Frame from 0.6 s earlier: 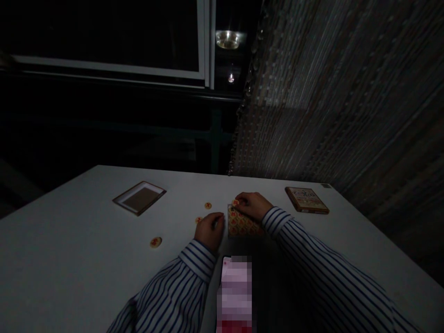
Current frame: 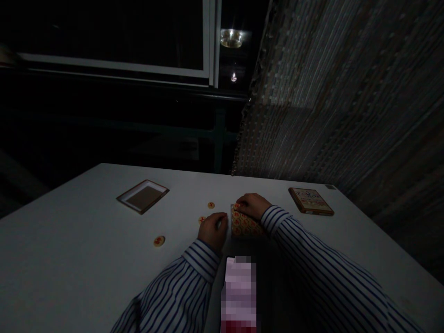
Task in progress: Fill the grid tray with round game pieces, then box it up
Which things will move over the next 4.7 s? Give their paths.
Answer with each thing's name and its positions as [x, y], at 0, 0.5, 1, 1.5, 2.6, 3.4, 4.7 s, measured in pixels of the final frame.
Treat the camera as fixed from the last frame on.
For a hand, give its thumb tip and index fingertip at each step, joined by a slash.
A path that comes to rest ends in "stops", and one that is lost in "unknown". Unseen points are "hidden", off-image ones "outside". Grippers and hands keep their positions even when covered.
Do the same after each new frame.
left hand: [226, 218]/[228, 216] [226, 218]/[228, 216] [226, 219]/[228, 216] [226, 219]/[228, 217] [226, 219]/[227, 216] [222, 248]/[225, 242] [202, 222]/[201, 214]
right hand: [237, 208]/[237, 205] [238, 209]/[236, 205] [239, 209]/[237, 206] [238, 209]/[236, 207] [243, 202]/[241, 200] [254, 222]/[247, 222] [209, 217]/[208, 220]

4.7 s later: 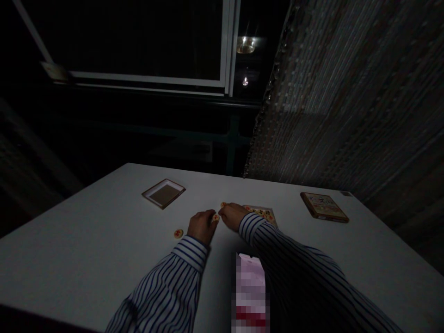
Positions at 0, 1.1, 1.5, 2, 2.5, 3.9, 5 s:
round wooden game piece: [216, 218] [236, 214] [253, 213] [257, 218] [257, 219] [254, 219] [256, 223]
left hand: [216, 220]/[215, 213] [236, 219]/[236, 207] [253, 219]/[251, 207] [259, 224]/[257, 212] [254, 218]/[254, 214] [254, 218]/[251, 215] [255, 220]/[253, 217]
right hand: [223, 216]/[221, 219] [249, 213]/[241, 209] [262, 215]/[256, 211] [262, 221]/[259, 217] [262, 221]/[258, 217] stops

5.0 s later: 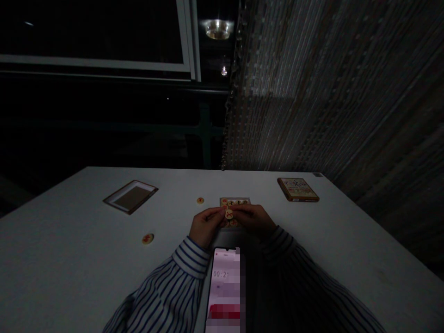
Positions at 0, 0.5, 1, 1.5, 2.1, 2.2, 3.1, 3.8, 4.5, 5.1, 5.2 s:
round wooden game piece: [229, 215] [229, 213] [229, 214] [230, 211] [236, 198] [236, 196] [234, 198] [233, 201] stops
right hand: [233, 214]/[228, 209] [231, 215]/[229, 209] [232, 213]/[228, 208] [231, 217]/[228, 206] [237, 202]/[235, 194] [238, 201]/[235, 193] [233, 201]/[232, 197] [233, 202]/[232, 199] stops

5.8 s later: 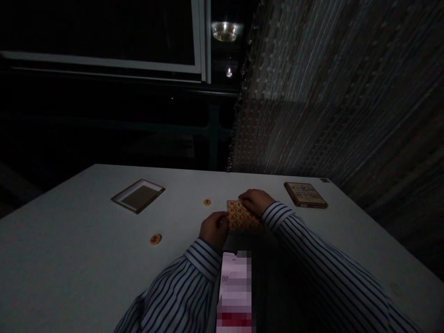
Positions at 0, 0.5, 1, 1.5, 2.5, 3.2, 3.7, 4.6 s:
round wooden game piece: [207, 202] [207, 202] [208, 202] [207, 201] [241, 208] [247, 214] [245, 212] [245, 218]
left hand: [227, 219]/[229, 215] [218, 214]/[218, 208] [208, 205]/[206, 197] [209, 202]/[207, 197] [241, 213]/[241, 203] [246, 221]/[244, 210] [245, 217]/[241, 212] [241, 217]/[243, 213]
right hand: [243, 202]/[239, 198] [241, 196]/[237, 193] [226, 195]/[223, 194] [221, 196]/[219, 196] [252, 208]/[246, 205] [252, 213]/[248, 211] [251, 214]/[249, 213] [250, 216]/[248, 215]

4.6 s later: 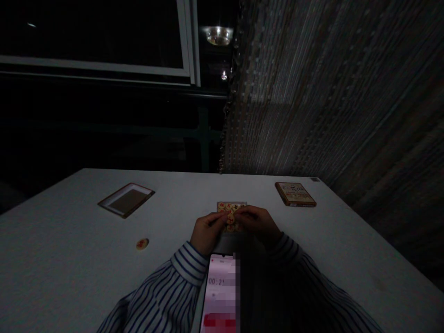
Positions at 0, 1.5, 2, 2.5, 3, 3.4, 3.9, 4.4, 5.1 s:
round wooden game piece: [231, 218] [232, 219] [229, 218] [231, 219] [240, 206] [242, 199] [237, 198] [238, 199] [238, 202]
left hand: [227, 218]/[230, 214] [230, 219]/[230, 215] [229, 219]/[229, 216] [227, 217]/[229, 215] [217, 216]/[218, 212] [218, 219]/[220, 214] stops
right hand: [236, 216]/[235, 216] [232, 221]/[230, 216] [233, 223]/[229, 214] [232, 224]/[230, 214] [243, 211]/[240, 201] [244, 203]/[241, 196] [239, 200]/[237, 195] [240, 202]/[238, 198] [240, 205]/[237, 202]

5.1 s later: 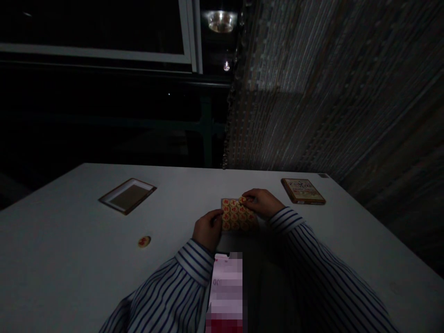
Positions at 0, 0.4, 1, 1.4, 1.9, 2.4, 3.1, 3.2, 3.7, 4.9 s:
right hand: [245, 202]/[242, 199] [245, 203]/[242, 199] [244, 204]/[243, 200] [245, 204]/[243, 201] [245, 204]/[242, 201] [243, 204]/[240, 202] [243, 203]/[241, 200] [242, 202]/[240, 198] [236, 202]/[233, 201] [261, 238]/[257, 210]

